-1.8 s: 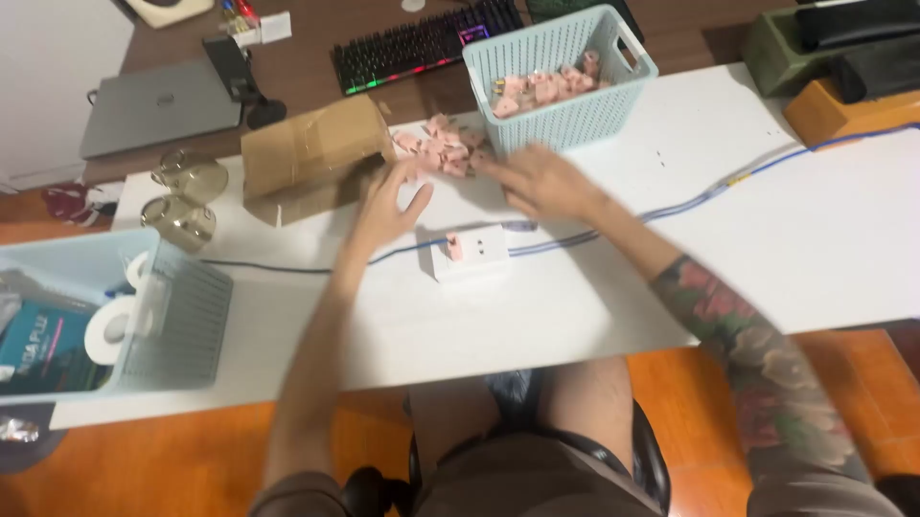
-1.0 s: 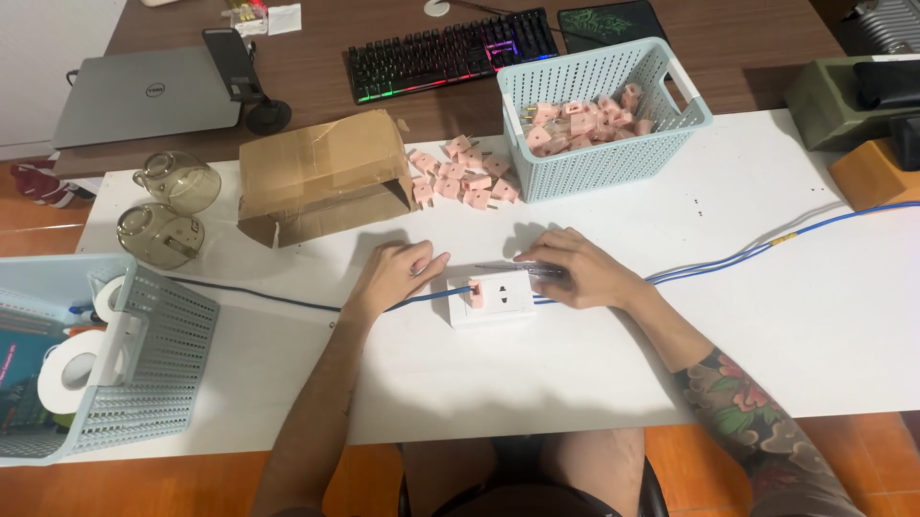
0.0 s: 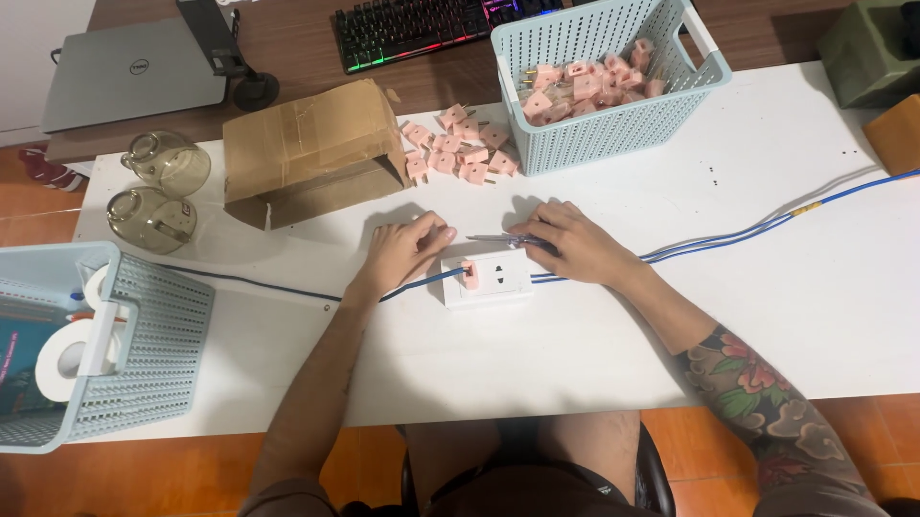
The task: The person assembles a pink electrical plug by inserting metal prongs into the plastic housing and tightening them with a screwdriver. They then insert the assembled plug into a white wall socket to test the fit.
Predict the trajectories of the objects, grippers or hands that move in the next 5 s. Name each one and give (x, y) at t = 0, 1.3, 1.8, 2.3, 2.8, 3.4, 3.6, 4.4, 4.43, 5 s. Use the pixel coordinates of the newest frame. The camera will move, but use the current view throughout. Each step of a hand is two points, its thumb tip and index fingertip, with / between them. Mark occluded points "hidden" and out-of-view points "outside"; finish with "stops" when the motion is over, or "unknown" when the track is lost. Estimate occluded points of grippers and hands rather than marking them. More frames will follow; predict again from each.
left hand: (449, 232)/(440, 237) (443, 250)/(459, 232) (445, 252)/(459, 242) stops

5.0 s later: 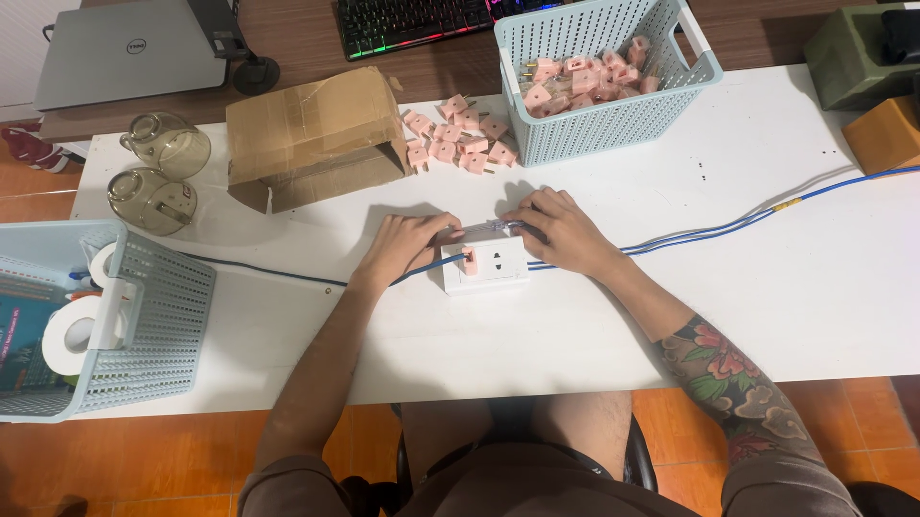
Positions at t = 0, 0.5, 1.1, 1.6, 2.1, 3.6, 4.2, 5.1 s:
clear-handled tester screwdriver: (497, 225) (501, 226) (502, 224) (498, 219) (498, 217) (505, 200) stops
left hand: (440, 236)/(455, 229) (441, 244)/(458, 231) (442, 242)/(458, 229) (446, 232)/(452, 221) (444, 217)/(452, 216) (476, 286)/(474, 226) stops
right hand: (519, 230)/(510, 220) (520, 234)/(509, 220) (520, 231)/(512, 215) (517, 225)/(515, 211) (520, 224)/(513, 204) (533, 210)/(534, 195) stops

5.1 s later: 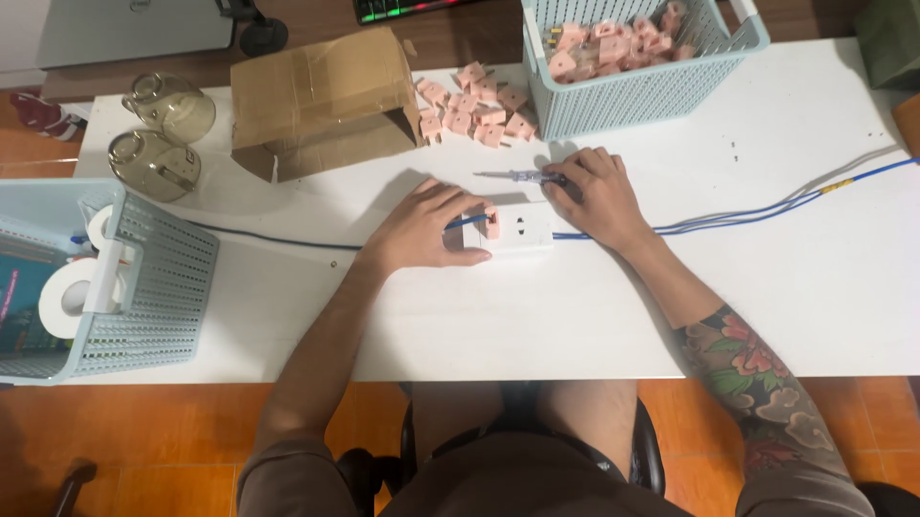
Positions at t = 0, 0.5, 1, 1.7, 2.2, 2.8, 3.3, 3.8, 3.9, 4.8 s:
pink plug with blue cord: (492, 223) (492, 223) (492, 223) (493, 222) (500, 208) (529, 213) (528, 215) stops
right hand: (549, 186)/(552, 175) (549, 184)/(552, 171) (548, 186)/(551, 172) (486, 234)/(484, 205) (485, 221)/(490, 211) (513, 228)/(519, 210) (516, 230)/(517, 208) (510, 263)/(510, 198) stops

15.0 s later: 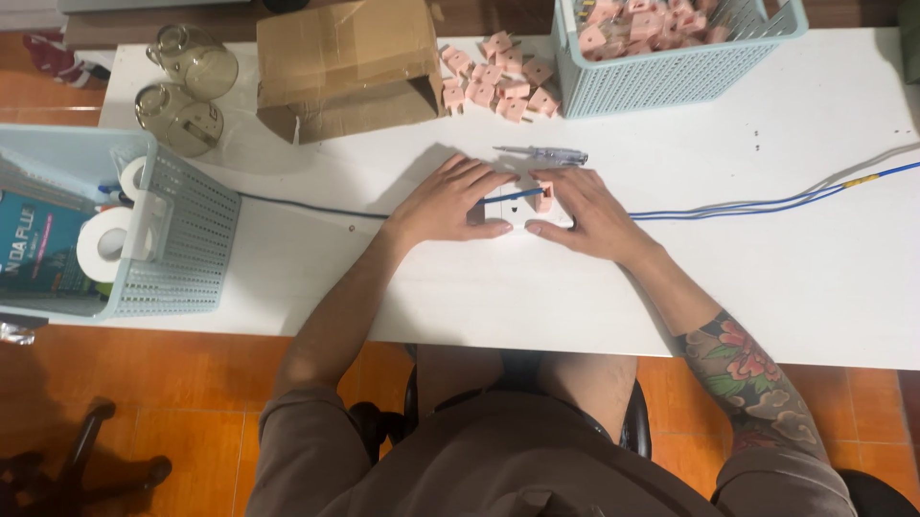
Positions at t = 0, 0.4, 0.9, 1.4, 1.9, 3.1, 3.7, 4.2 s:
pink plug with blue cord: (543, 197) (543, 197) (543, 197) (543, 197) (543, 197) (550, 185) (543, 197) (499, 153)
left hand: (510, 236)/(515, 181) (510, 235)/(515, 181) (509, 238)/(513, 183) (511, 235)/(513, 181) (512, 236)/(514, 181) (520, 228)/(512, 183) (526, 210)/(521, 191) (479, 163)/(486, 164)
right hand: (529, 231)/(529, 174) (529, 230)/(530, 174) (527, 231)/(531, 178) (527, 231)/(529, 178) (528, 229)/(531, 175) (536, 193)/(537, 184) (565, 194)/(545, 165) (570, 170)/(563, 153)

